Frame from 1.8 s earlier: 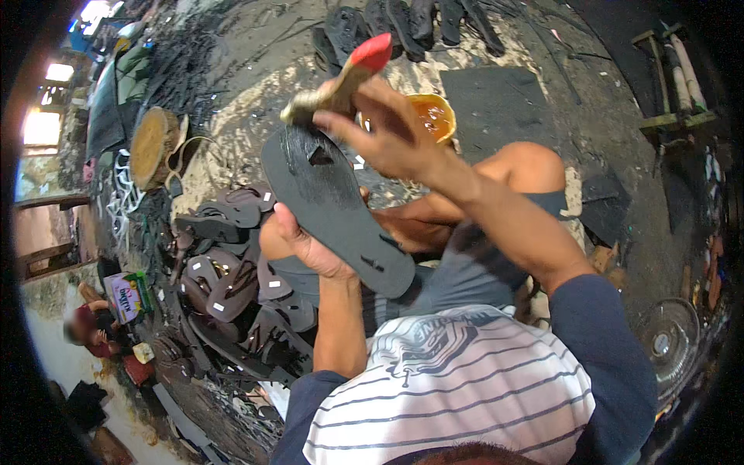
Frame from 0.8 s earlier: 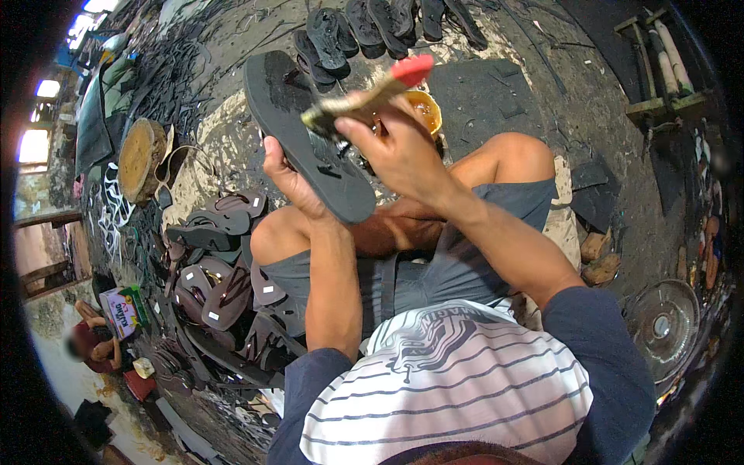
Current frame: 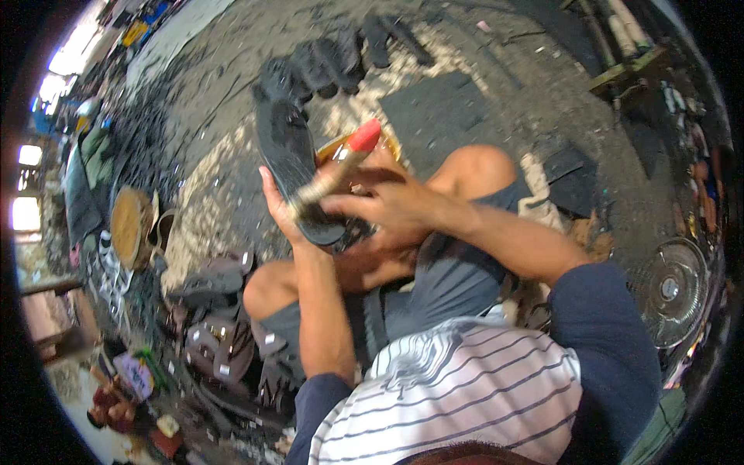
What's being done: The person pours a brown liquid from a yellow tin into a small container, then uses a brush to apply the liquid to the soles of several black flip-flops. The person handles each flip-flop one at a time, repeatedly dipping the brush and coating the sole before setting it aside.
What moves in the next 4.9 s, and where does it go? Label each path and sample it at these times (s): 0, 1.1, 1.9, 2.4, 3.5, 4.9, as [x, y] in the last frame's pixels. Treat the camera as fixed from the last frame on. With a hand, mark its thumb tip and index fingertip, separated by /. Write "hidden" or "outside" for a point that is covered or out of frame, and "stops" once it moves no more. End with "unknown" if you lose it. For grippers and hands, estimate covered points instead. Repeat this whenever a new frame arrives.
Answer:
wooden brush with red-tipped handle: [337, 172] [345, 118] [403, 21] [287, 218] [322, 231] [425, 92]
black flip-flop: [296, 169] hidden hidden [350, 68] stops
black flip-flop: hidden hidden [250, 288] [280, 277] [241, 219] [285, 104]
left hand: [262, 166]/[304, 138] [186, 318]/[174, 307] [204, 285]/[232, 251] [226, 278]/[254, 225] [200, 224]/[232, 182] [218, 114]/[226, 119]
right hand: [331, 211]/[320, 191] [347, 143]/[357, 131] [350, 53]/[352, 49] [290, 257]/[270, 236] [304, 254]/[282, 235] [402, 115]/[401, 103]

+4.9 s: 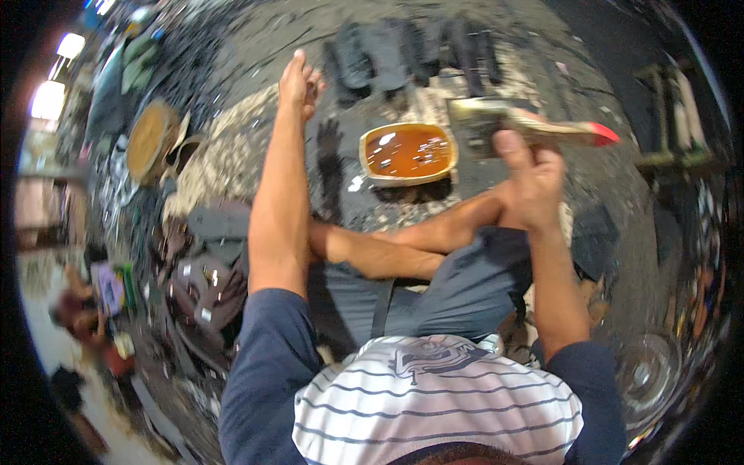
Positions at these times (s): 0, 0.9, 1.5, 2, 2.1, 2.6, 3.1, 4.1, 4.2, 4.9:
wooden brush with red-tipped handle: [529, 124] [418, 136] [605, 52] [350, 181] [358, 190] [472, 123] [384, 145] [493, 179] [578, 163] [485, 102]
black flip-flop: hidden [200, 231] [218, 238] [334, 251] [336, 242] [361, 265] [326, 183] [379, 115] [418, 123] [463, 61]
left hand: [298, 50]/[301, 59] [185, 226]/[168, 205] [233, 252]/[220, 226] [260, 235]/[313, 188] [259, 227]/[309, 180] [316, 277]/[353, 246] [270, 178]/[303, 137] [348, 114]/[385, 112] [388, 97]/[415, 94] [242, 179]/[208, 189]
right hand: [501, 135]/[501, 122] [415, 142]/[421, 132] [558, 26]/[546, 15] [327, 220]/[325, 187] [336, 233]/[327, 201] [445, 129]/[437, 130] [349, 193]/[350, 163] [449, 206]/[453, 169] [548, 164]/[552, 134] [462, 110]/[465, 109]

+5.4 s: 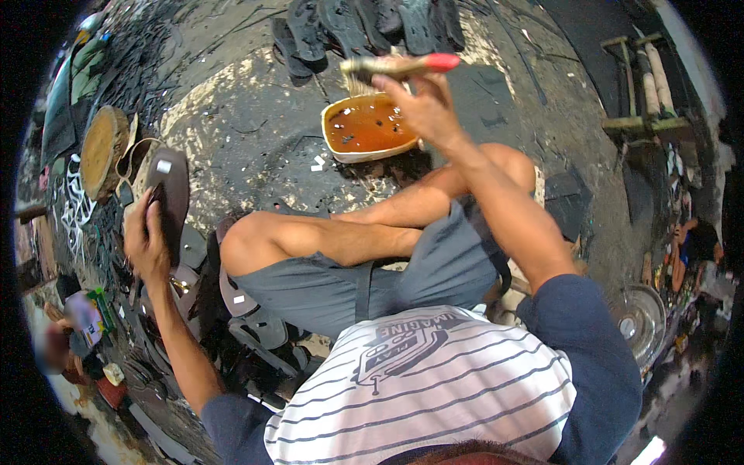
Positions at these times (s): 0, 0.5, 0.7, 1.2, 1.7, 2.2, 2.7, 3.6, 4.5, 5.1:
wooden brush with red-tipped handle: [398, 66] [583, 4] [539, 17] [319, 192] [456, 66] [349, 202] [308, 96] [473, 28] [405, 53] [317, 139]
black flip-flop: [165, 203] [223, 239] [250, 229] [292, 222] [352, 267] [244, 161] [307, 156] [376, 11] stops
black flip-flop: hidden hidden hidden hidden hidden hidden hidden [195, 318] [247, 262] [296, 227]
left hand: [152, 206]/[148, 190] [246, 247]/[193, 218] [189, 233]/[223, 200] [226, 221]/[272, 174] [298, 285]/[345, 246] [197, 176]/[240, 136] [254, 158]/[294, 128] [132, 312]/[136, 314] [266, 279]/[225, 259] [221, 223]/[259, 174]
right hand: [378, 85]/[382, 72] outside [464, 7]/[447, 13] [302, 232]/[282, 207] [431, 72]/[420, 69] [317, 239]/[307, 208] [308, 146]/[294, 128] [451, 39]/[447, 46] [386, 88]/[384, 74] [286, 182]/[283, 157]

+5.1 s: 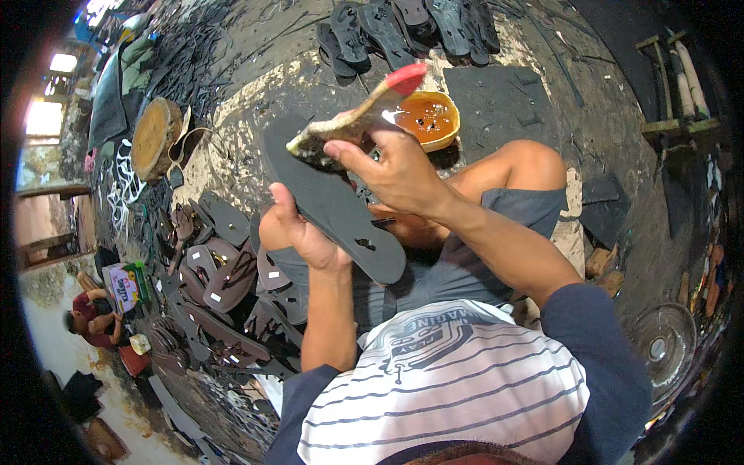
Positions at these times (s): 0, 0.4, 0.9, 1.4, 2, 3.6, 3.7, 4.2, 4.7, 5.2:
wooden brush with red-tipped handle: [355, 119] [350, 131] [409, 90] [476, 72] [384, 139] [375, 151] [413, 109] [461, 58] [440, 59] [435, 68]
black flip-flop: [334, 200] [332, 198] [365, 247] [319, 168] [313, 124] [314, 116] [329, 106] [306, 66] [304, 59] [304, 59]
left hand: [265, 186]/[304, 148] [261, 194]/[303, 143] [306, 235]/[357, 201] [279, 177]/[322, 151] [275, 134]/[316, 105] [284, 117]/[315, 100] [300, 101]/[327, 91] [295, 71]/[300, 76] [178, 97]/[176, 104] [227, 179]/[208, 186]
right hand: [325, 151]/[325, 133] [331, 168]/[324, 141] [399, 107]/[409, 101] [471, 84]/[478, 74] [356, 173]/[349, 141] [363, 182]/[357, 156] [392, 141]/[388, 137] [440, 70]/[440, 72] [428, 64]/[431, 71] [422, 77]/[421, 77]

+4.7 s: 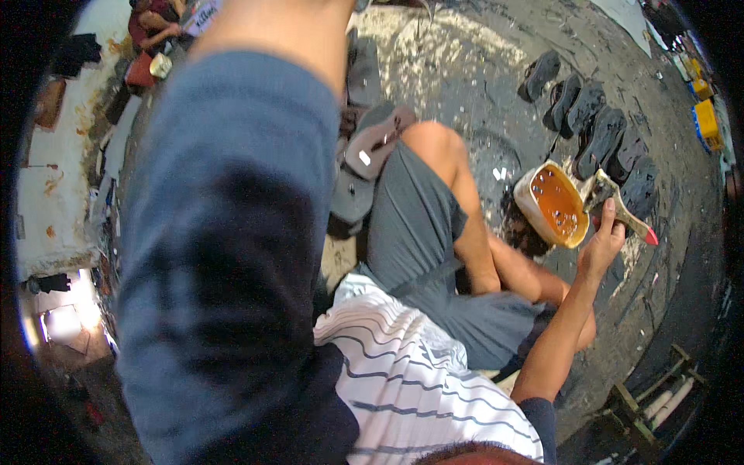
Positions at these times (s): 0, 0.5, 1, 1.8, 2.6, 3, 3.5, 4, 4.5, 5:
wooden brush with red-tipped handle: [618, 207] [611, 207] [561, 191] [690, 261] [588, 162] [617, 230] [569, 177] [554, 208] [645, 265] [583, 186]
black flip-flop: hidden hidden [402, 90] [463, 162] [508, 227] [518, 183] [543, 158] [537, 156] [581, 78] [581, 78]
left hand: outside [430, 64]/[405, 46] [356, 83]/[352, 79] [434, 187]/[456, 127] [469, 155]/[521, 175] [477, 144]/[524, 168] [515, 116]/[549, 131] [521, 127]/[553, 156] [510, 39]/[498, 28] [248, 101]/[247, 89]
right hand: [612, 201]/[605, 203] [602, 201]/[597, 198] [553, 199]/[562, 196] [684, 245]/[686, 237] [557, 171]/[570, 158] [604, 217]/[600, 200] [527, 195]/[548, 182] [534, 221]/[546, 196] [628, 256]/[627, 247] [574, 192]/[581, 192]

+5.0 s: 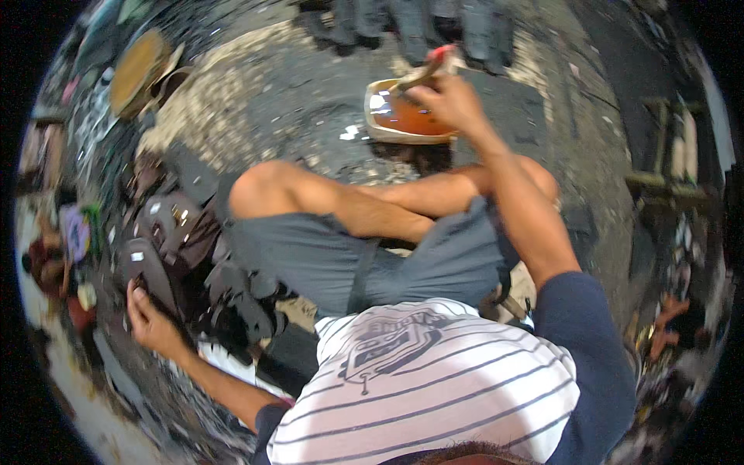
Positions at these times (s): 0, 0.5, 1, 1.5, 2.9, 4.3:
wooden brush with red-tipped handle: [421, 74] [484, 93] [377, 94] [411, 69] [398, 157] [458, 107]
black flip-flop: [151, 282] [249, 205] [343, 189] [343, 215] [358, 99] [356, 10]
left hand: [139, 289]/[132, 280] [275, 228]/[229, 183] [273, 157]/[317, 123] [273, 196]/[325, 161] [319, 79]/[370, 78] [272, 215]/[230, 171]
right hand: [416, 89]/[424, 80] [488, 106]/[488, 94] [347, 126]/[347, 104] [383, 97]/[380, 87] [387, 185]/[380, 155] [467, 121]/[464, 111]

